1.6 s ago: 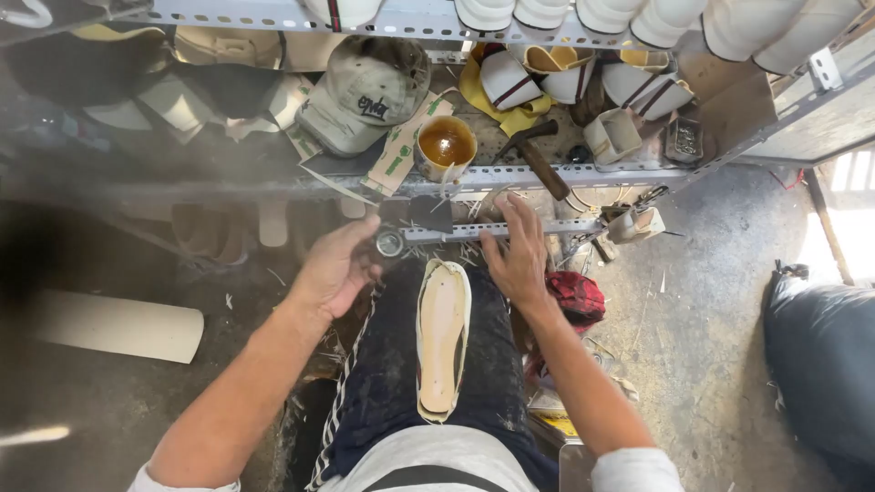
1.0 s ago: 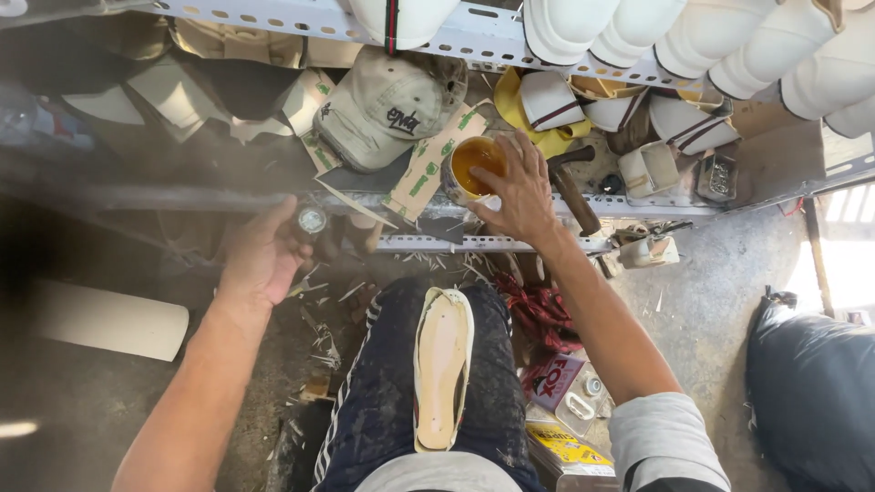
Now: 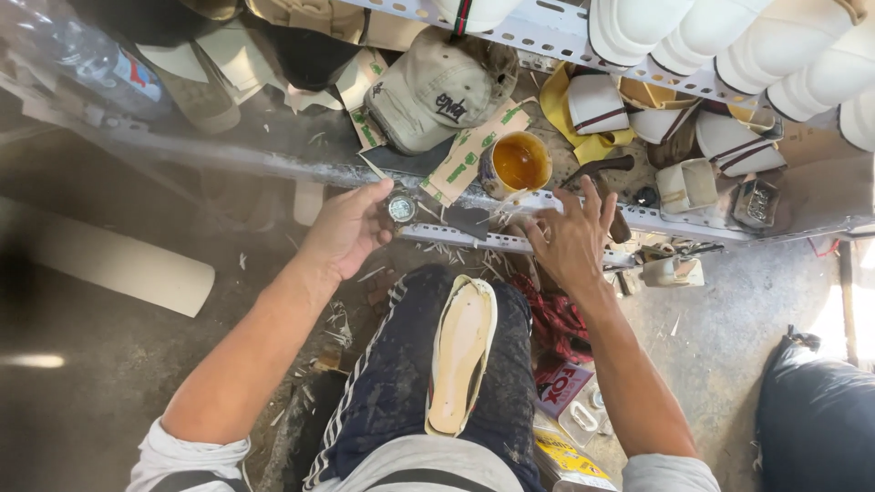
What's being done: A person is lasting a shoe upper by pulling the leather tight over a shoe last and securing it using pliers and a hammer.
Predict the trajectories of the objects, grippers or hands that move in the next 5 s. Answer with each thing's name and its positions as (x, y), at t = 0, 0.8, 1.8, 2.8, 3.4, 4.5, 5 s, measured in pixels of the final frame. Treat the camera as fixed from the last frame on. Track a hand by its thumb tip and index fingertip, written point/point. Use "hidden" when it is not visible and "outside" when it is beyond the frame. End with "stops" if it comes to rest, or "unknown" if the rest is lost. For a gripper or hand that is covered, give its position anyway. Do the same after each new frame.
wristwatch: (401, 208) (429, 225) (437, 233) (327, 137) stops
left hand: (392, 182)/(389, 194) (424, 198)/(422, 206) (434, 209)/(432, 213) (318, 113)/(315, 126) (304, 133)/(287, 118) (486, 361)/(470, 311) (468, 390)/(469, 316)
right hand: (527, 221)/(538, 219) (518, 313)/(542, 291) (515, 308)/(534, 284) (516, 307)/(533, 284) (532, 316)/(543, 296) (482, 343)/(475, 318) (478, 386)/(466, 363)

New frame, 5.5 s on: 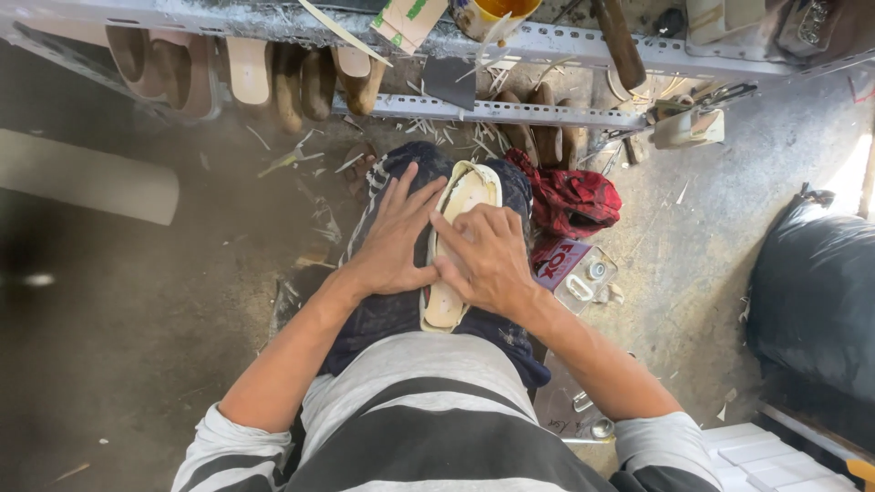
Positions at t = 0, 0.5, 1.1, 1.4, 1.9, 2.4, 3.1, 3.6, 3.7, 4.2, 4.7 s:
white striped shoe on a last: (458, 246) (471, 245) (305, 252) (321, 246) (322, 221) (341, 244) (444, 231) (449, 213) stops
dark metal lasting pliers: hidden hidden hidden hidden hidden (434, 167) (611, 319) (589, 301) (562, 300) (535, 282) (534, 281)
left hand: (446, 272)/(449, 190) (488, 257)/(462, 194) (268, 244)/(300, 191) (274, 233)/(325, 187) (279, 222)/(320, 186) (317, 235)/(332, 186) (465, 256)/(492, 188) (401, 251)/(399, 175) (392, 251)/(374, 175) (392, 251)/(375, 188) (385, 252)/(366, 186)
right hand: (438, 259)/(430, 219) (525, 272)/(535, 248) (435, 200)/(441, 192) (404, 226)/(408, 226) (400, 228)/(403, 221) (441, 183)/(441, 184) (600, 302)/(591, 274) (600, 295)/(572, 279) (569, 281)/(550, 267) (538, 258)/(528, 260) (537, 256)/(528, 259)

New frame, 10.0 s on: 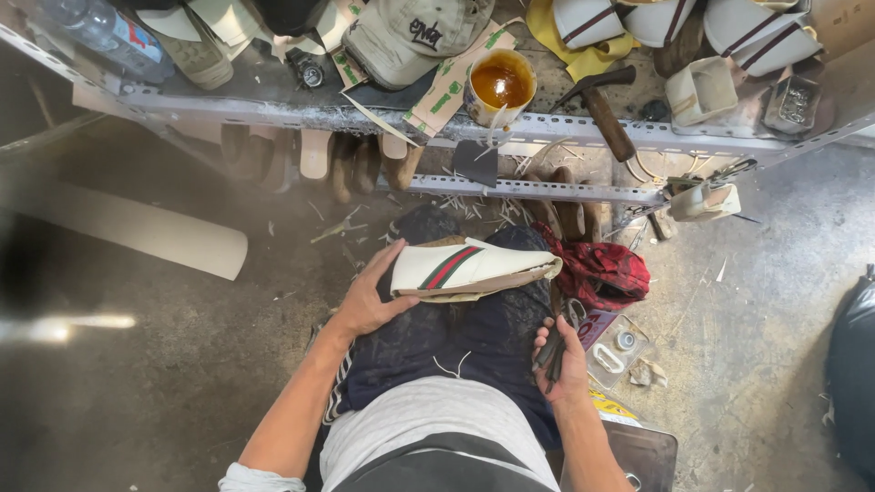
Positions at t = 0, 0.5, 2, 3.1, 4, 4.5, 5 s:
left hand: (418, 303)/(401, 242) (418, 304)/(402, 240) (410, 303)/(404, 242) (424, 306)/(411, 245) (429, 295)/(413, 238) (428, 285)/(413, 234) (428, 281)/(414, 233)

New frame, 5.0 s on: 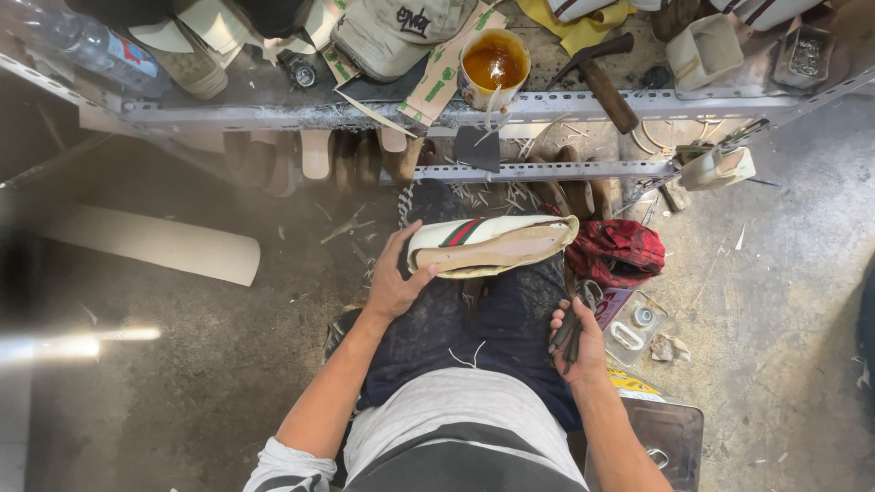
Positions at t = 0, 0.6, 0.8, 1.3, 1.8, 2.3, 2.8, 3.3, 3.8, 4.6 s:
white striped shoe on a last: (489, 247) (487, 254) (486, 256) (484, 250) (482, 265) (481, 272) (492, 238) (492, 238) (497, 231) (478, 248)
dark metal lasting pliers: (573, 323) (573, 324) (572, 325) (573, 316) (548, 323) (550, 327) (554, 271) (553, 267) (546, 264) (536, 301)
left hand: (438, 269)/(420, 223) (436, 285)/(419, 228) (436, 285)/(419, 225) (510, 274)/(521, 227) (512, 288)/(524, 244) (508, 292)/(524, 251) (523, 253)/(527, 226) (525, 248)/(524, 223) (522, 241)/(528, 213) (527, 263)/(520, 233)
right hand: (574, 299)/(562, 304) (575, 300)/(562, 305) (575, 300)/(562, 304) (560, 326)/(549, 316) (547, 336)/(552, 312) (545, 350)/(549, 340) (550, 292)/(548, 304) (551, 288)/(552, 305) (538, 275)/(535, 292) (532, 305)/(538, 316)

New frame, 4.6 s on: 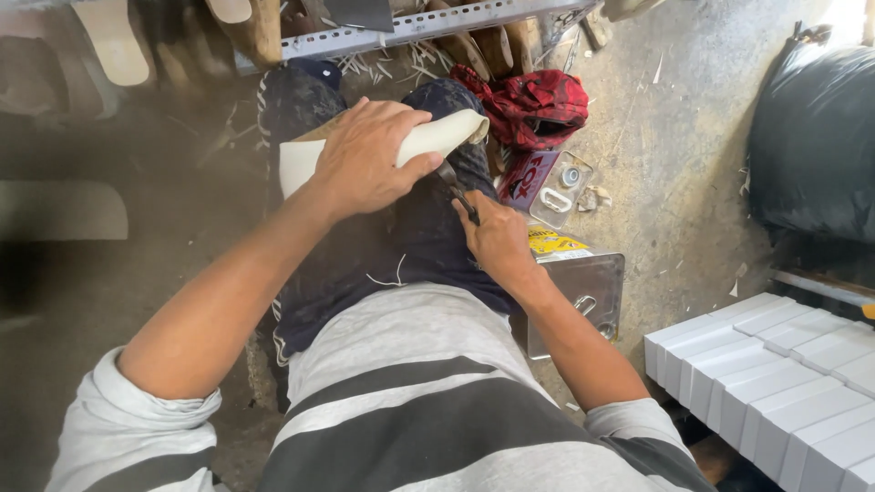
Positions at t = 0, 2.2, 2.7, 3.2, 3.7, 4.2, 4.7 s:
white striped shoe on a last: (381, 152) (393, 142) (393, 139) (390, 137) (398, 148) (397, 155) (394, 156)
dark metal lasting pliers: (462, 198) (459, 243) stops
left hand: (443, 161)/(429, 120) (440, 139)/(439, 121) (443, 137)/(442, 119) (439, 136)/(441, 116) (437, 127)/(437, 117) (438, 138)/(438, 122) (440, 140)/(435, 124)

